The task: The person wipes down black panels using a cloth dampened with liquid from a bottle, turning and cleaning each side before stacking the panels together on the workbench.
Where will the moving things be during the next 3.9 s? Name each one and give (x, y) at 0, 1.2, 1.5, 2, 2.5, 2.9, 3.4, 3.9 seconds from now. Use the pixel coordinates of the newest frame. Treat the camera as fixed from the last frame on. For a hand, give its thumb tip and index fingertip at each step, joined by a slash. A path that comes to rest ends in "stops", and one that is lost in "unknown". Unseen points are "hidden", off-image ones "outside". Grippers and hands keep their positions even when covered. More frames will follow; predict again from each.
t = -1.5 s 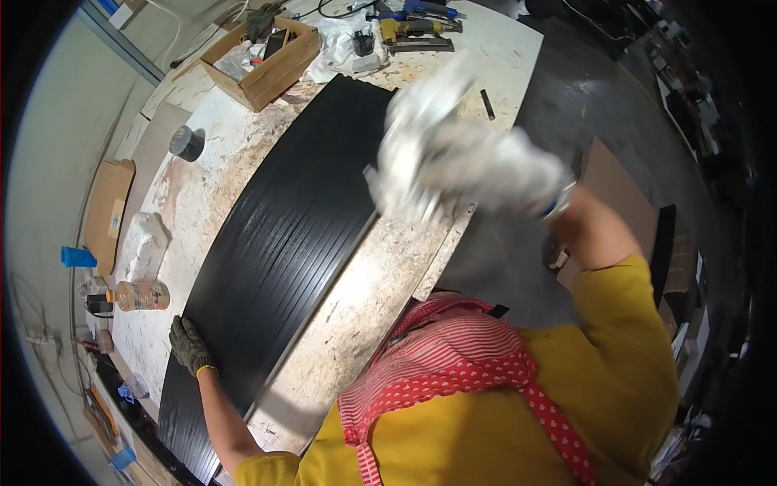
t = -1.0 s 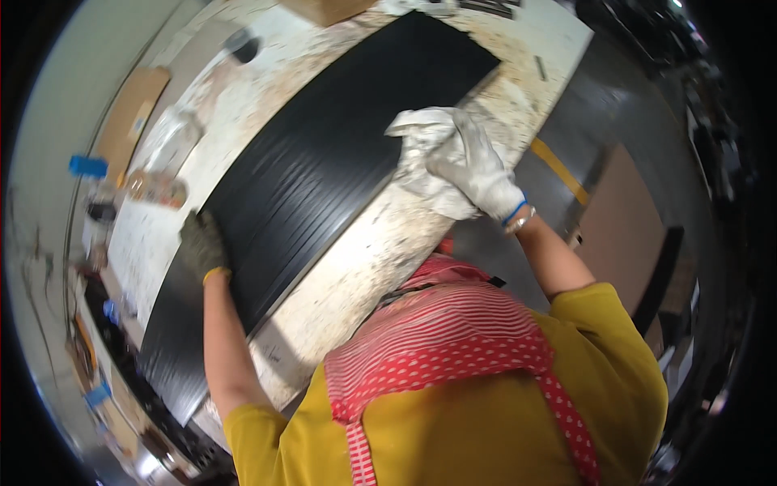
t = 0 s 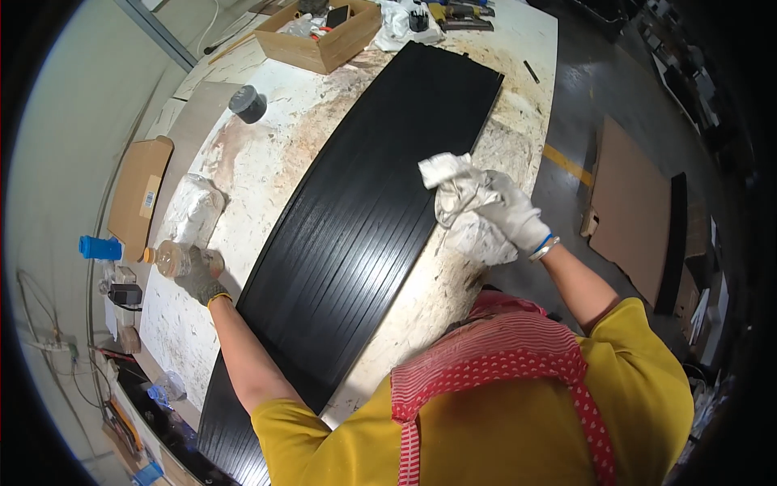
white cloth rag: (464, 207) (476, 194) (473, 217) (481, 201) (476, 200) (474, 199) (478, 196) (472, 177)
plastic bottle with orange cap: (186, 260) (416, 238) (414, 228) (429, 229) (444, 227) (423, 207) (424, 219) (403, 213)
left hand: (194, 246)/(176, 253) (406, 258)/(373, 213) (392, 244)/(375, 201) (396, 244)/(391, 203) (407, 248)/(404, 197) (395, 234)/(392, 183) (396, 241)/(391, 193) (411, 232)/(374, 189)
right hand: (481, 213)/(486, 182) (496, 168)/(458, 181) (497, 184)/(459, 188) (506, 172)/(468, 173) (498, 175)/(467, 174) (500, 174)/(466, 173) (505, 169)/(471, 170) (504, 178)/(470, 156)

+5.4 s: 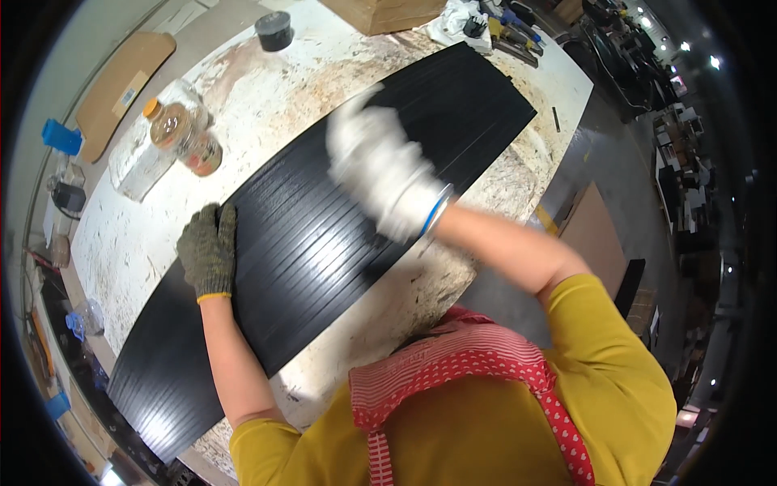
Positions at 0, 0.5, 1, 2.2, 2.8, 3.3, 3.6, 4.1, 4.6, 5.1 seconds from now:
white cloth rag: (358, 140) (311, 150) (383, 89) (385, 152) (481, 55) (420, 107) (477, 81) (498, 97) (539, 124) (542, 118)
left hand: (230, 209)/(212, 211) (229, 211)/(215, 213) (227, 215)/(214, 216) (273, 168)/(249, 148) (295, 151)/(272, 147) (283, 161)/(262, 157) (286, 156)/(265, 150) (400, 217)/(387, 171) (400, 224)/(385, 177) (401, 239)/(395, 195)
right hand: (366, 143)/(367, 128) (323, 127)/(321, 120) (368, 81)/(363, 79) (403, 153)/(394, 144) (479, 53)/(479, 59) (470, 89)/(472, 82) (485, 88)/(487, 85) (497, 103)/(498, 94) (533, 100)/(533, 100) (536, 104)/(532, 105)

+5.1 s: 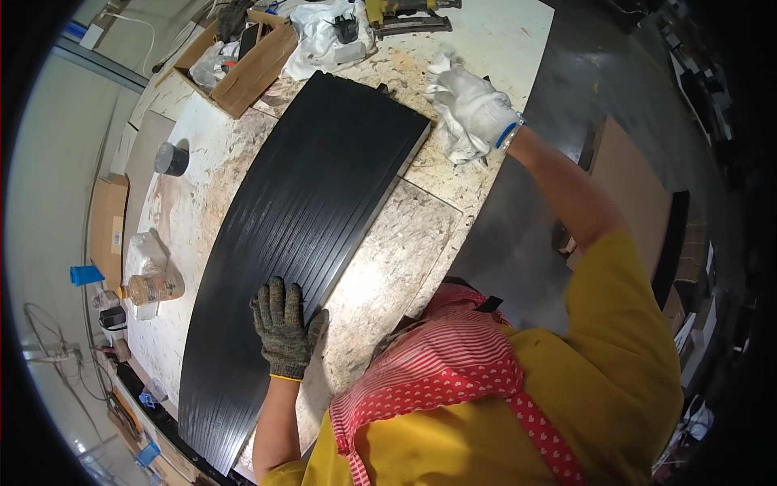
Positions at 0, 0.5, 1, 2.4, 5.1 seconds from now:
white cloth rag: (455, 112) (413, 112) (443, 101) (212, 388) (230, 306)
left hand: (317, 314)/(291, 287) (317, 313)/(290, 286) (318, 315)/(289, 287) (273, 398)/(220, 390) (203, 453)/(200, 447)
right hand: (437, 100)/(438, 100) (416, 112)/(409, 106) (429, 102)/(434, 94) (216, 384)/(210, 383) (234, 315)/(216, 292)

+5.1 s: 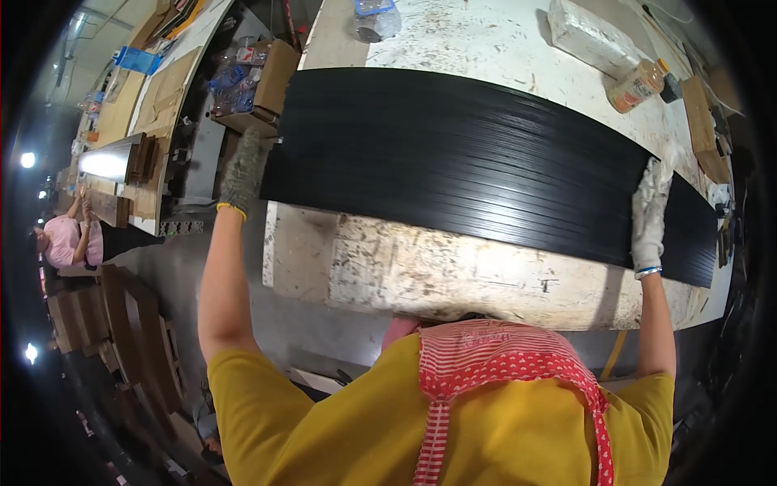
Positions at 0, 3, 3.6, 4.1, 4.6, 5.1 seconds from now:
white cloth rag: (649, 194) (489, 185) (570, 273) (663, 232) (671, 229) (657, 232)
plastic bottle with orange cap: (637, 86) (637, 86) (637, 86) (637, 86) (635, 72) (645, 198)
left hand: (268, 133)/(264, 124) (277, 71)/(290, 65) (555, 234)/(561, 205) (610, 81)/(579, 38) (631, 72)/(613, 38) (621, 195)/(647, 175)
right hand: (634, 192)/(652, 175) (494, 206)/(474, 204) (606, 252)/(580, 238) (675, 230)/(671, 214) (682, 236)/(675, 215) (672, 231)/(664, 210)

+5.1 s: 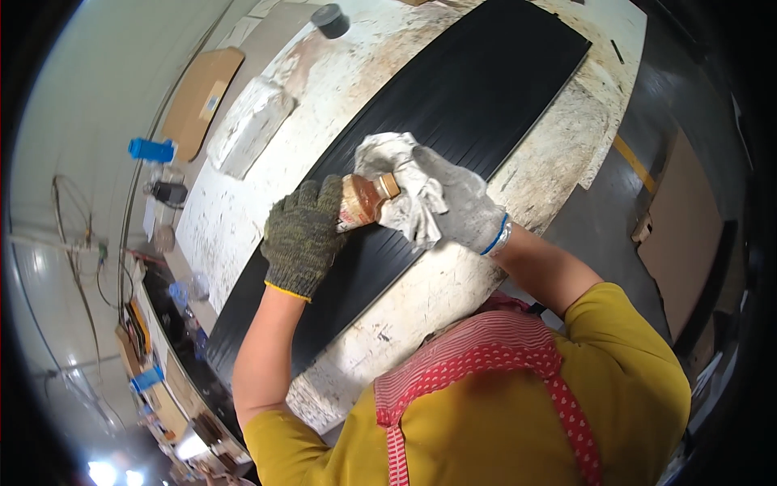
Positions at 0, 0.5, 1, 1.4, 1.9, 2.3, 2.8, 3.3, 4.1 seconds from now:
white cloth rag: (403, 185) (416, 194) (396, 200) (510, 118) (338, 205) (398, 114) (351, 232) (331, 276) (248, 360)
plastic bottle with orange cap: (344, 204) (313, 221) (346, 201) (298, 89) (292, 105) stops
left hand: (339, 226)/(331, 180) (308, 234)/(313, 194) (344, 219)/(334, 171) (315, 91)/(288, 79) (250, 219)/(223, 210) (266, 360)/(247, 352) (269, 350)/(249, 344) (237, 383)/(233, 374) (244, 381)/(236, 371)
right hand: (414, 154)/(388, 156) (440, 156)/(406, 160) (410, 147)/(373, 154) (543, 96)/(513, 89) (357, 220)/(337, 208) (389, 133)/(373, 119) (362, 262)/(348, 243) (329, 292)/(316, 274) (267, 358)/(259, 356)

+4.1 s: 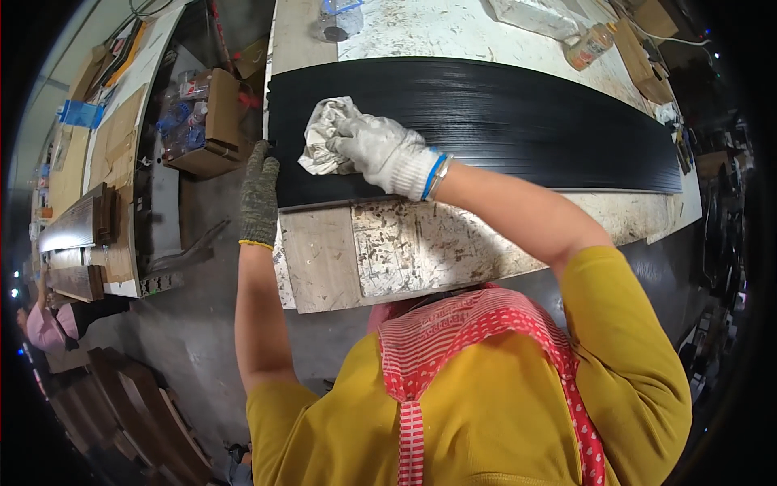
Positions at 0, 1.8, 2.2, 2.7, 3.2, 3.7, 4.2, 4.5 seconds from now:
white cloth rag: (330, 136) (425, 72) (440, 64) (551, 131) (617, 142) (584, 151) (609, 164) (673, 181)
left hand: (272, 161)/(264, 144) (286, 89)/(282, 74) (268, 97)/(274, 82) (362, 91)/(369, 56) (517, 178)/(526, 138) (516, 173)/(521, 135) (562, 187)/(575, 143) (553, 187)/(572, 141)
right hand: (372, 152)/(351, 144) (414, 67)/(414, 65) (430, 70)/(438, 74) (545, 138)/(547, 144) (616, 151)/(613, 152) (587, 154)/(586, 153) (609, 170)/(613, 168) (667, 178)/(666, 174)

